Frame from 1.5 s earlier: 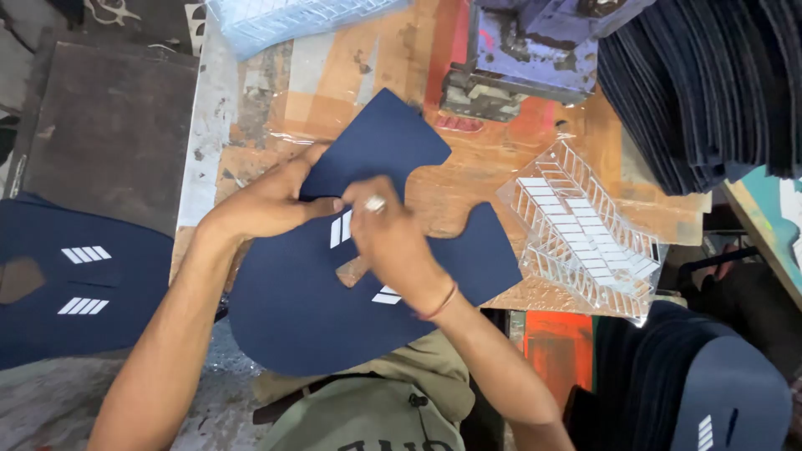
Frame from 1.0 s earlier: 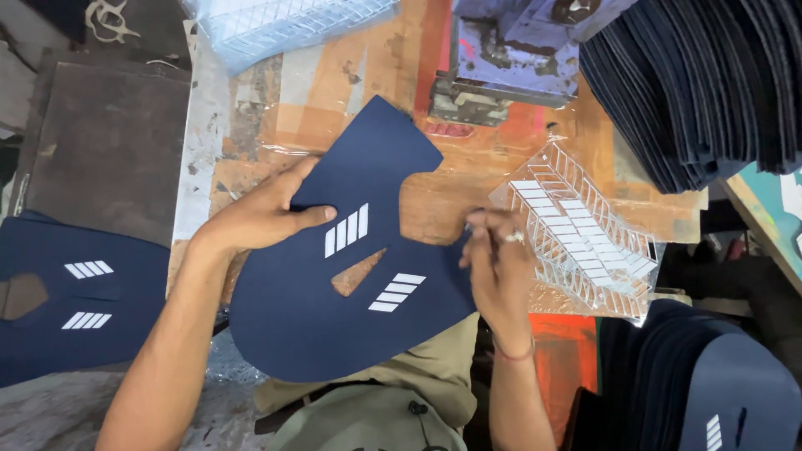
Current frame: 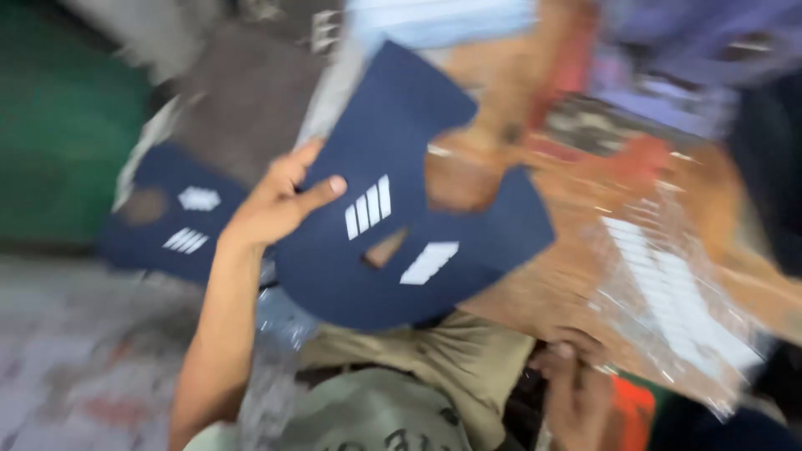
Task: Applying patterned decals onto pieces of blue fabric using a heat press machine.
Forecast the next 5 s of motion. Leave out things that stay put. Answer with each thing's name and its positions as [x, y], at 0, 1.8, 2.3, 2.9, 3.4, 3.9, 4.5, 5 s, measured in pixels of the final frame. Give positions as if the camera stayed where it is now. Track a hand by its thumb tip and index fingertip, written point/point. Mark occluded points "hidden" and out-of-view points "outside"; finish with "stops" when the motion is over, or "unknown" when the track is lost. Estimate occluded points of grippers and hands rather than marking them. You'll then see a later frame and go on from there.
navy fabric shoe upper: [345, 263] hidden hidden [309, 205] stops
navy fabric shoe upper: hidden outside outside outside [558, 241] [542, 197] [531, 203] [554, 195]
clear sheet of white stripe decals: [664, 301] [714, 334] [780, 387] [780, 387] [780, 387] [780, 387] [780, 387] [735, 364]
right hand: [564, 351]/[559, 337] [687, 327]/[712, 311] [798, 376]/outside outside [596, 369]/[592, 326] [611, 214]/[652, 174] [615, 231]/[645, 210] [745, 383]/outside

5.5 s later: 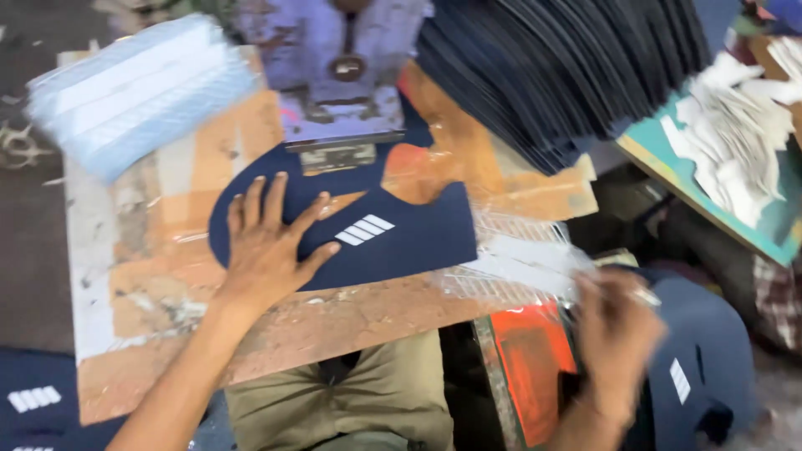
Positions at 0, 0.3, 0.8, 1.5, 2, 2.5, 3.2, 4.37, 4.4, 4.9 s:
navy fabric shoe upper: [320, 232] [311, 228] [319, 249] [322, 245] [325, 246] [317, 247] stops
clear sheet of white stripe decals: [516, 263] [492, 288] [334, 193] [333, 184] [337, 189] [342, 201] [342, 201] [345, 193] [343, 193] [344, 199]
clear sheet of white stripe decals: hidden [522, 261] [522, 261] [522, 261] [522, 261] [522, 261] [522, 261] [522, 259] [516, 260] [517, 277]
left hand: [335, 245]/[322, 195] [330, 242]/[309, 185] [330, 248]/[275, 174] [323, 232]/[293, 183] [319, 239]/[293, 188] [252, 303]/[230, 281] [379, 407]/[377, 397] [301, 201]/[229, 125] [309, 189]/[235, 111] [328, 183]/[306, 133]
right hand: [586, 280]/[596, 283] [590, 280]/[610, 266] [401, 173]/[407, 145] [407, 163]/[419, 132] [406, 168]/[421, 137] [397, 284]/[402, 283] [369, 418]/[369, 404] [463, 251]/[466, 244] [481, 241]/[485, 234] [496, 256]/[502, 244]

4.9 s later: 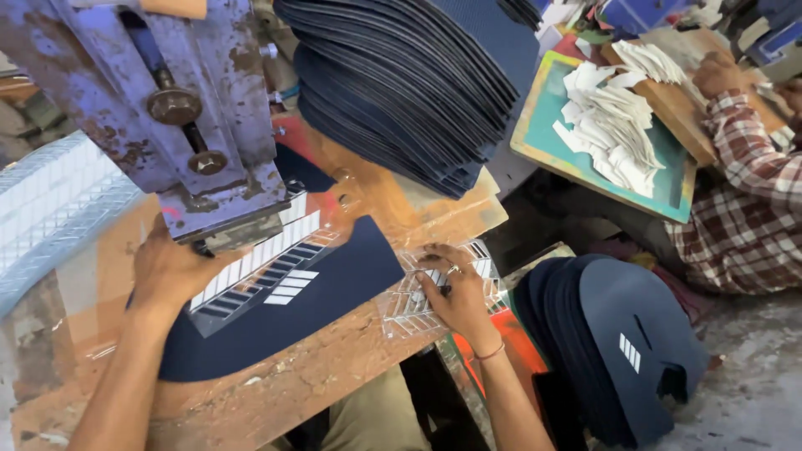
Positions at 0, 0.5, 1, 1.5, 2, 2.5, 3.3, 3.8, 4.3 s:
navy fabric shoe upper: [244, 313] [122, 387] outside stops
navy fabric shoe upper: [495, 31] outside [415, 88] [262, 351] [225, 306] [241, 295] [239, 309] stops
clear sheet of white stripe decals: [257, 266] [103, 391] outside stops
clear sheet of white stripe decals: [441, 291] [439, 277] [439, 277] [439, 277] [439, 277] [482, 262] [232, 251] stops
left hand: [243, 252]/[210, 211] [89, 427]/[57, 392] [73, 324]/[115, 265] [267, 318]/[201, 252] [236, 272]/[186, 226] [243, 315]/[208, 264] [233, 320]/[145, 261] [228, 316]/[187, 276] [227, 315]/[185, 275]
right hand: [421, 276]/[422, 263] [442, 39]/outside [469, 215]/[436, 183] [320, 301]/[313, 246] [293, 243]/[298, 203] [520, 264]/[534, 270] [301, 206]/[304, 192] [299, 204]/[303, 184] [296, 200]/[303, 181]

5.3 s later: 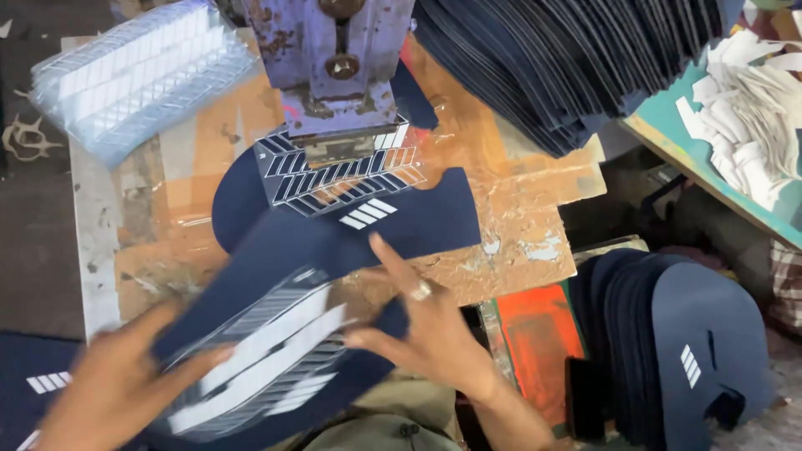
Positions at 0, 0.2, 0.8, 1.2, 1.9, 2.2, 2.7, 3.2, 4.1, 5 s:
navy fabric shoe upper: [257, 345] [310, 319] [297, 348] outside [51, 417] hidden hidden hidden hidden hidden
navy fabric shoe upper: [320, 200] [320, 200] [320, 200] [320, 200] [320, 200] [341, 226] [261, 249] [199, 267] [174, 309] [174, 309]
navy fabric shoe upper: hidden hidden hidden hidden hidden hidden outside outside [327, 216] [333, 208]
clear sheet of white stripe decals: [257, 355] [315, 282] [440, 278] [488, 224] [486, 245] [501, 252] [560, 270] [560, 270] [560, 270] [545, 253]
clear sheet of white stripe decals: [341, 169] [341, 169] [341, 169] [341, 169] [341, 169] [369, 193] [269, 235] [183, 270] [142, 315] [142, 315]
left hand: [219, 359]/[198, 322] [294, 233]/[301, 236] [302, 306]/[298, 257] outside [286, 197]/[185, 123] [355, 185]/[317, 119] unknown
right hand: [355, 328]/[371, 244] [354, 245]/[368, 196] [526, 273]/[520, 274] [549, 234]/[563, 216] [541, 240]/[555, 224] [549, 245]/[557, 242] [652, 195]/[725, 153] outside [401, 194]/[410, 144] [588, 262]/[604, 262]

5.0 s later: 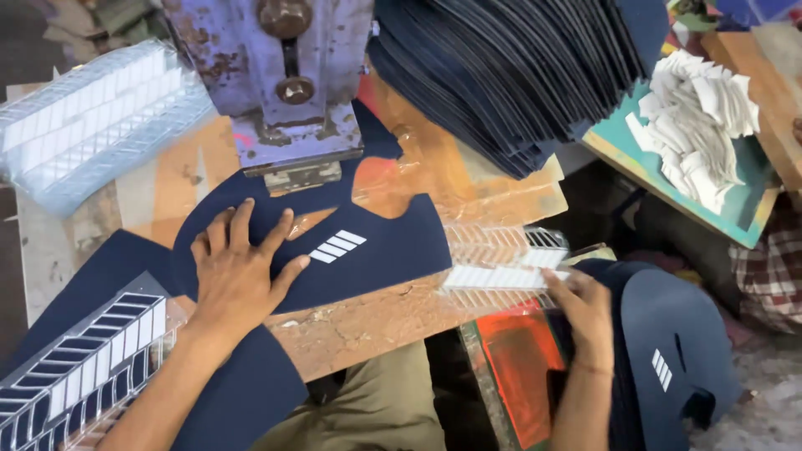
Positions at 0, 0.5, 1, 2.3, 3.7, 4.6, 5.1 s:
navy fabric shoe upper: [125, 363] [125, 363] [125, 363] [125, 363] hidden [258, 370] outside
navy fabric shoe upper: [288, 244] [302, 248] [345, 379] [292, 257] [281, 268] stops
clear sheet of white stripe decals: [504, 269] [189, 286] [322, 342] [261, 211] [243, 243] stops
clear sheet of white stripe decals: [81, 370] [81, 370] [81, 370] [81, 370] hidden [373, 377] [468, 228]
left hand: [302, 263]/[287, 218] [303, 269]/[282, 216] [348, 389]/[328, 341] [294, 269]/[274, 216] unknown
right hand: [549, 273]/[564, 271] [355, 257]/[345, 247] [380, 316]/[387, 296] [347, 202]/[348, 174] [330, 371]/[331, 293] [454, 353]/[451, 352] [526, 233]/[538, 220]

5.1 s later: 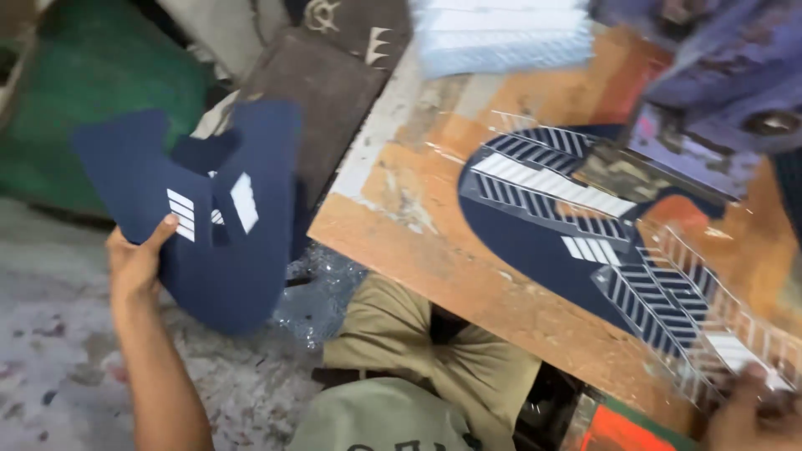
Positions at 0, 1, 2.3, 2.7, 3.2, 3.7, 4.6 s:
navy fabric shoe upper: [213, 225] [310, 150] [310, 150] [310, 150] [310, 150] hidden hidden
navy fabric shoe upper: [551, 219] [551, 219] [551, 219] [551, 219] [580, 191] [483, 169] [434, 136]
navy fabric shoe upper: hidden outside outside outside outside outside [563, 251]
clear sheet of white stripe decals: [551, 182] [551, 182] [551, 182] [551, 182] [607, 159] [491, 144] [396, 147]
clear sheet of white stripe decals: [695, 319] [675, 321] [729, 373] [717, 359] [711, 363] [783, 383] [783, 383]
left hand: [182, 222]/[170, 212] [388, 293]/[389, 270] [453, 334]/[453, 310] [483, 230]/[492, 198] [604, 164]/[610, 68] [482, 140]/[475, 82] [558, 150]/[569, 144]
right hand: [749, 378]/[777, 380] [735, 369]/[763, 374] [690, 351]/[698, 339] [719, 361]/[732, 354] [707, 328]/[708, 329] outside [575, 368]/[576, 326]

